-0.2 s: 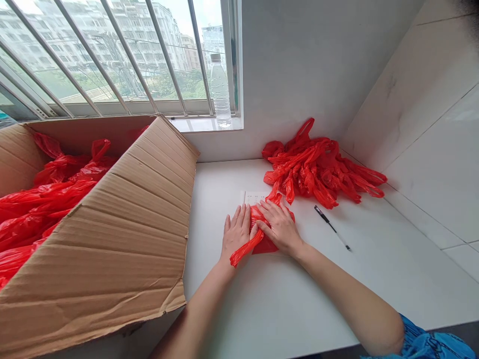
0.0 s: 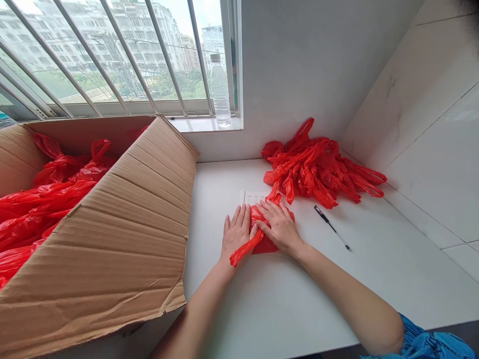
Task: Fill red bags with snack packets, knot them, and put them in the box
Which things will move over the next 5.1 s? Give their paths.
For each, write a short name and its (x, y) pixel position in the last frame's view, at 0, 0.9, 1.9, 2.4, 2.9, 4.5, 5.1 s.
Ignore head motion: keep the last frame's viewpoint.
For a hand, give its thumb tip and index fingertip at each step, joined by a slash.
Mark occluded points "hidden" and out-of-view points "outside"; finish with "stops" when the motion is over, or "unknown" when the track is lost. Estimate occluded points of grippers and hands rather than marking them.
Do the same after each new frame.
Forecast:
right hand: (257, 223)/(255, 206) (257, 223)/(256, 206) (263, 232)/(261, 211) unknown

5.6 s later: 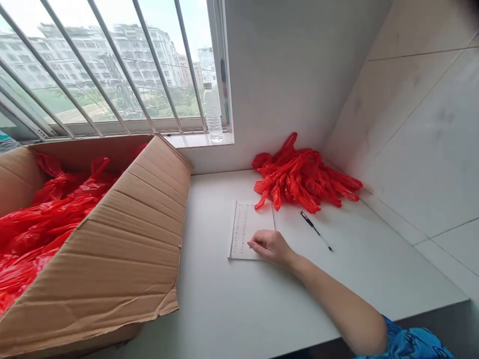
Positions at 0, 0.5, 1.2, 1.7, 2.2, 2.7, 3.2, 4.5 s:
red plastic bag: hidden hidden (331, 183) (336, 175) (247, 241) (243, 228) (249, 238) (256, 258)
right hand: (249, 243)/(254, 253) (269, 214)/(267, 222) (338, 183)/(343, 185) (351, 147)/(346, 151) (274, 208)/(272, 214) (250, 241)/(245, 233) (254, 233)/(254, 236) (261, 230)/(258, 222)

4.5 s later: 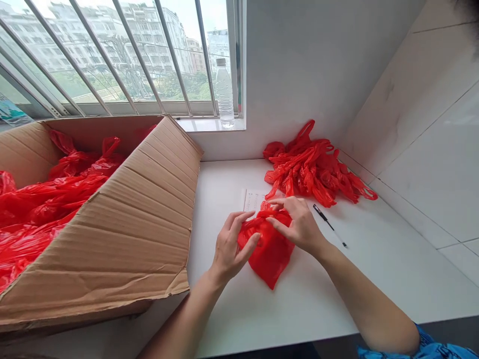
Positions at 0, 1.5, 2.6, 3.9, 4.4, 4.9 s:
red plastic bag: (267, 244) (278, 240) (278, 232) (272, 237) stops
dark red printed snack packet: hidden hidden (282, 228) (267, 225) (267, 226) (272, 218)
left hand: (253, 232)/(255, 216) (269, 271)/(267, 260) (276, 264)/(266, 241) (253, 227)/(253, 236) (253, 226)/(250, 238) (248, 225)/(253, 239)
right hand: (273, 216)/(270, 208) (292, 240)/(300, 233) (293, 237)/(282, 224) (275, 216)/(270, 220) (274, 221)/(268, 214) (281, 221)/(274, 211)

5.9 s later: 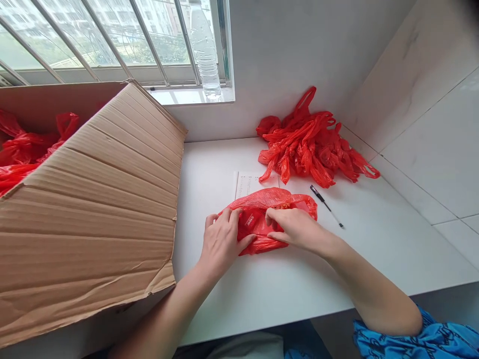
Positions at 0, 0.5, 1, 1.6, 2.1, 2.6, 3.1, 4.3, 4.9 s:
red plastic bag: (263, 220) (263, 223) (269, 222) (272, 220) (269, 223) (267, 223) (268, 224) (283, 217) (274, 225)
left hand: (251, 232)/(243, 217) (245, 231)/(243, 218) (234, 223)/(245, 229) (241, 221)/(249, 228) (233, 218)/(238, 214) (246, 221)/(248, 213) (240, 218)/(243, 202) (239, 252)/(229, 240) (183, 137)/(172, 120)
right hand: (273, 232)/(273, 227) (275, 244)/(281, 242) (284, 216)/(283, 216) (260, 220)/(255, 204) (273, 212)/(267, 200) (261, 213)/(252, 190) (302, 196)/(290, 185) (335, 133)/(320, 135) (334, 136)/(326, 110)

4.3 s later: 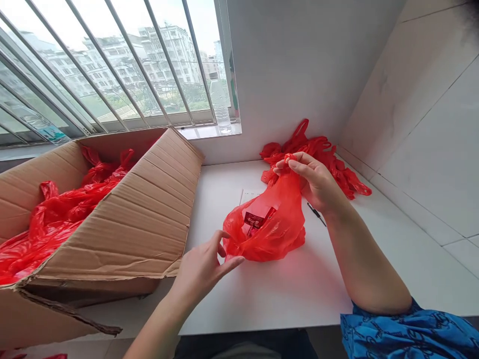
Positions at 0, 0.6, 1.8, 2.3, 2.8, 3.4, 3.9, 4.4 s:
red plastic bag: (268, 223) (243, 219) (257, 241) (254, 246) (242, 230) (253, 218) (256, 223) (258, 228)
left hand: (236, 253)/(230, 243) (195, 171)/(191, 165) (239, 195)/(245, 200) (246, 206)/(246, 200) (222, 195)/(222, 191) (224, 210)/(220, 202) (247, 223)/(251, 207) (253, 235)/(251, 212)
right hand: (292, 162)/(288, 163) (284, 166)/(284, 148) (254, 203)/(252, 205) (263, 201)/(253, 208) (288, 195)/(276, 193) (283, 208)/(276, 197) (252, 218)/(254, 196) (251, 225)/(247, 210)

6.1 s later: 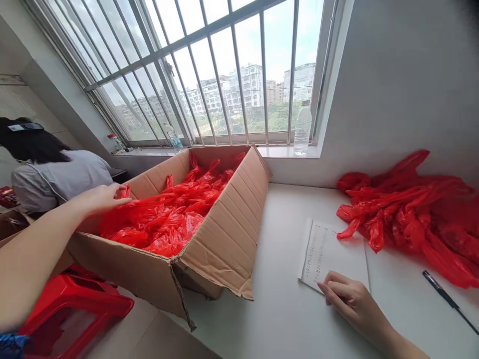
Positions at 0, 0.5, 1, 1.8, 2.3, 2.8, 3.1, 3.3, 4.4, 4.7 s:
red plastic bag: hidden hidden hidden outside (345, 258) (332, 250) (330, 249) (327, 242) (356, 253) (353, 266)
right hand: (321, 287)/(329, 309) (318, 271)/(325, 290) (420, 222)/(406, 228) outside (372, 258)/(351, 235) (346, 253)/(343, 248) (350, 248)/(348, 249) (364, 246)/(360, 247) (400, 246)/(418, 221) (388, 276)/(380, 277)

